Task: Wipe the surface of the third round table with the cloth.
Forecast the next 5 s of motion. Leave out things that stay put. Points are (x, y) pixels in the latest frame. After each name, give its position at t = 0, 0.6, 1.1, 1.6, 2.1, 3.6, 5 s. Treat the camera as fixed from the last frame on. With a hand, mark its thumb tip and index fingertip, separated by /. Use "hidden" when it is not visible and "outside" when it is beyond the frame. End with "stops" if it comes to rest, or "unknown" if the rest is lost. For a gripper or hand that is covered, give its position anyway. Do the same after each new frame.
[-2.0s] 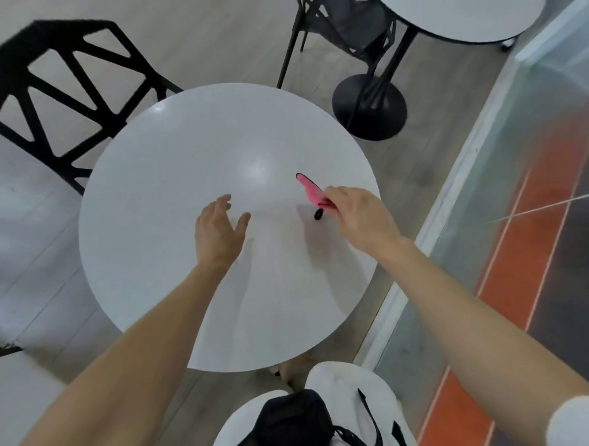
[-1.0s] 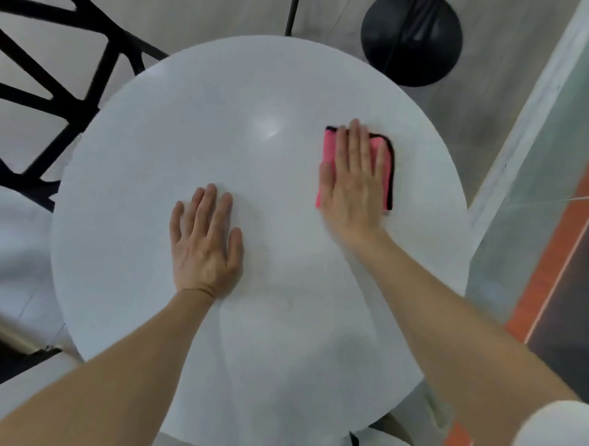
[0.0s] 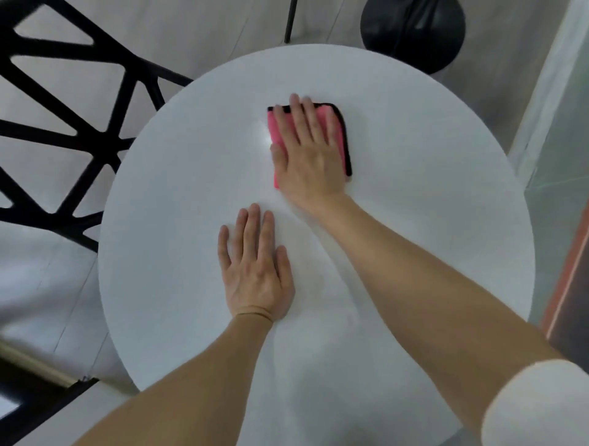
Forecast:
pink cloth with black trim: (308, 143) (264, 139) (313, 134) (475, 212) (499, 269) (472, 185) (497, 246)
left hand: (276, 244)/(260, 211) (276, 246)/(261, 211) (277, 246)/(260, 212) (277, 246)/(259, 211) (278, 245)/(260, 211) (369, 260)/(374, 231) (368, 266)/(379, 233)
right hand: (277, 138)/(284, 101) (229, 145)/(227, 108) (284, 127)/(297, 89) (458, 186)/(492, 165) (473, 248)/(500, 216) (451, 169)/(474, 139) (482, 219)/(512, 202)

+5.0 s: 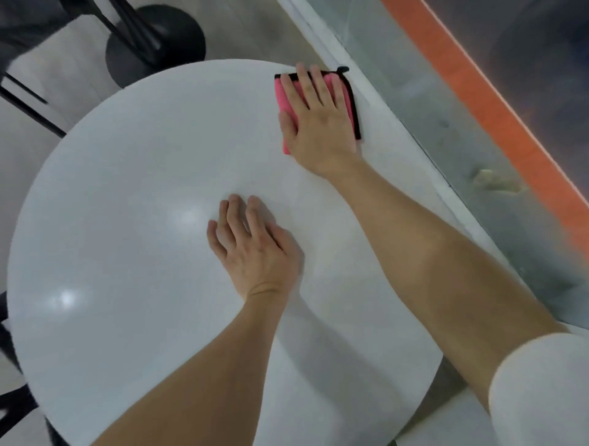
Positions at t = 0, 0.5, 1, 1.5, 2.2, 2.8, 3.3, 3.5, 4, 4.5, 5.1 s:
pink cloth with black trim: (318, 110) (398, 290) (387, 204) (381, 186) (324, 358) (306, 300) (232, 334) (375, 215) (328, 203) (268, 263) (135, 336)
left hand: (269, 227)/(247, 200) (268, 225)/(250, 199) (263, 224)/(248, 202) (261, 224)/(246, 201) (263, 235)/(248, 205) (186, 383)/(153, 278) (190, 386)/(154, 276) (190, 384)/(155, 275) (188, 380)/(151, 274) (184, 383)/(153, 276) (85, 401)/(59, 302)
right hand: (283, 110)/(287, 76) (365, 281)/(379, 242) (359, 197)/(370, 162) (352, 178)/(369, 144) (293, 365)/(287, 326) (277, 301)/(273, 261) (207, 350)/(186, 314) (343, 216)/(348, 175) (298, 213)/(290, 176) (241, 273)/(228, 234) (112, 348)/(95, 311)

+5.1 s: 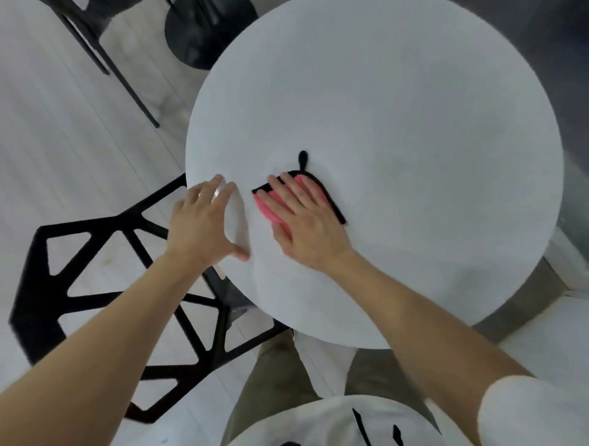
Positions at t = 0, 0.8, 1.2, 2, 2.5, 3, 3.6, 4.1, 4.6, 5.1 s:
pink cloth with black trim: (297, 206) (290, 214) (209, 193) (329, 202) (506, 203) (528, 178) (539, 160) (536, 200) (389, 292) (381, 280)
left hand: (254, 261)/(231, 180) (215, 264)/(186, 231) (175, 285)/(175, 289) (276, 273)/(259, 230) (348, 248)/(348, 190) (381, 244)/(412, 176) (372, 245)/(404, 173) (374, 242)/(404, 174) (376, 243)/(406, 183) (307, 227)/(310, 208)
right hand: (279, 215)/(266, 183) (275, 222)/(251, 199) (182, 209)/(173, 182) (307, 213)/(300, 179) (478, 191)/(500, 161) (507, 170)/(515, 138) (513, 154)/(528, 123) (513, 196)/(522, 165) (364, 282)/(379, 251) (361, 264)/(387, 237)

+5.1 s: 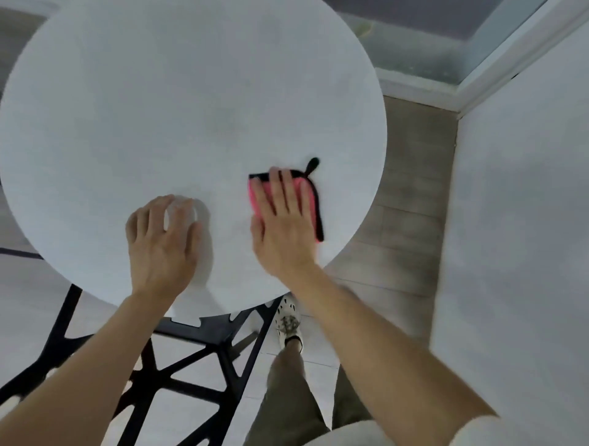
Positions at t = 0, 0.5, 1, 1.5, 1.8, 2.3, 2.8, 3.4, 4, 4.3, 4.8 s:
pink cloth with black trim: (286, 208) (351, 174) (284, 257) (204, 292) (308, 272) (325, 263) (320, 249) (354, 200) (370, 142) (369, 169) (365, 106)
left hand: (191, 218)/(185, 202) (192, 280)/(164, 217) (161, 303)/(159, 214) (162, 304)/(160, 217) (161, 303)/(162, 217) (161, 302)/(164, 216) (170, 282)/(172, 218) (333, 166)/(334, 142) (334, 169)/(331, 139) (332, 170)/(329, 139) (328, 174)/(328, 141)
right hand: (260, 209)/(261, 173) (324, 171)/(335, 138) (260, 264)/(252, 232) (176, 302)/(172, 269) (290, 275)/(292, 244) (321, 284)/(363, 268) (325, 253)/(316, 255) (352, 205)/(376, 193) (373, 153)/(392, 131) (371, 177)/(377, 167) (370, 114)/(380, 97)

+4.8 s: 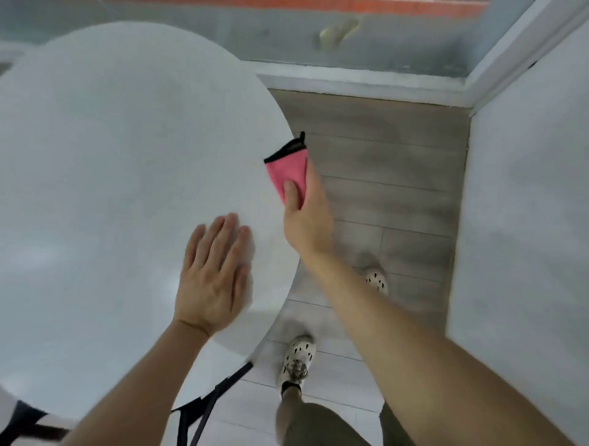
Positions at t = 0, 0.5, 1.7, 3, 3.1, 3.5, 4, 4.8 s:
pink cloth with black trim: (288, 171) (265, 119) (191, 51) (130, 42) (152, 40) (107, 45) (45, 75) (43, 59)
left hand: (241, 259)/(239, 222) (208, 102)/(184, 87) (211, 106)/(186, 91) (108, 61)/(88, 59) (110, 61)/(88, 62) (108, 62)/(84, 72) (110, 62)/(82, 77) outside
right hand: (291, 182)/(308, 156) (271, 132)/(279, 90) (203, 54)/(187, 24) (143, 38)/(120, 26) (162, 36)/(136, 24) (122, 40)/(95, 31) (53, 64)/(23, 67) (52, 58)/(14, 60)

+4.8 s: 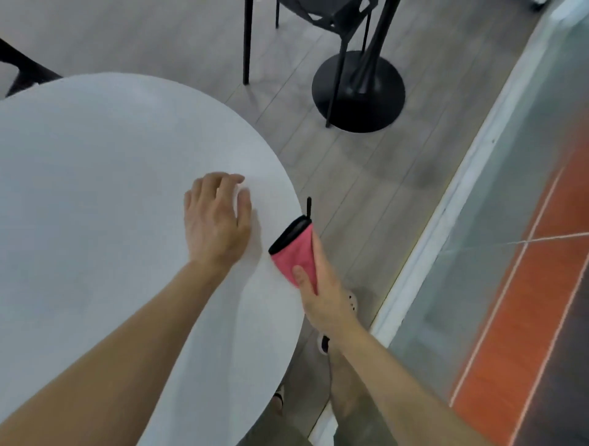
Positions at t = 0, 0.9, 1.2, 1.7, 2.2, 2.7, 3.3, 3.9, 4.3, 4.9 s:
pink cloth with black trim: (295, 253) (218, 115) (260, 156) (194, 107) (103, 93) (64, 105) outside outside outside outside
left hand: (237, 189)/(236, 181) (217, 144)/(193, 119) (219, 147)/(189, 124) (221, 149)/(191, 128) (221, 151)/(192, 130) (86, 134)/(69, 138) (39, 146)/(3, 161) (52, 149)/(5, 168) outside outside
right hand: (293, 263)/(308, 223) (230, 119)/(218, 96) (268, 160)/(261, 138) (206, 111)/(191, 84) (115, 87)/(93, 77) (73, 98)/(46, 86) (2, 129)/outside outside outside outside

